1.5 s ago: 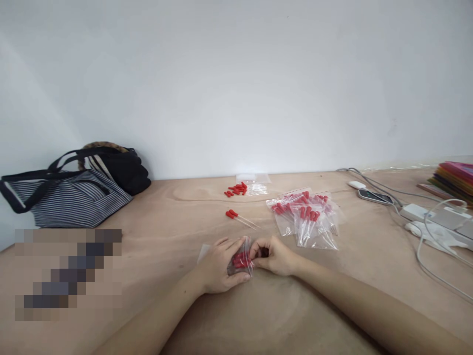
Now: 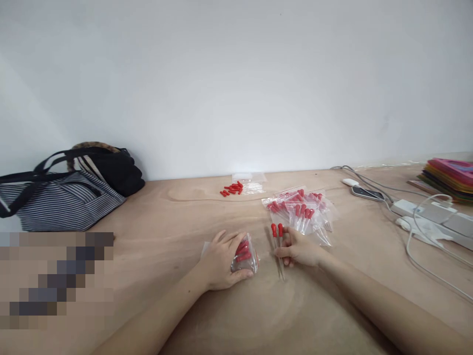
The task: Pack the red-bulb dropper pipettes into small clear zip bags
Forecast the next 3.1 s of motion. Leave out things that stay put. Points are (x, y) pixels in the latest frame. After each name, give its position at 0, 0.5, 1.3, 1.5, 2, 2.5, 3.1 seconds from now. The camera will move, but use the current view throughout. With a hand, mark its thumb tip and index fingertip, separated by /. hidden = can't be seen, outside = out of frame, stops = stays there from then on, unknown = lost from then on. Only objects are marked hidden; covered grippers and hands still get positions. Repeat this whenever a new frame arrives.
pair of red-bulb dropper pipettes: (280, 249) (275, 249) (273, 255) (269, 256) (275, 264) (273, 247) (272, 243)
left hand: (251, 275)/(250, 236) (238, 280)/(237, 241) (237, 269)/(238, 242) stops
right hand: (274, 255)/(273, 234) (270, 254)/(273, 229) (273, 243)/(265, 246) (274, 249)/(271, 247) (282, 265)/(283, 263) (280, 248)/(280, 251) (276, 244)/(276, 247)

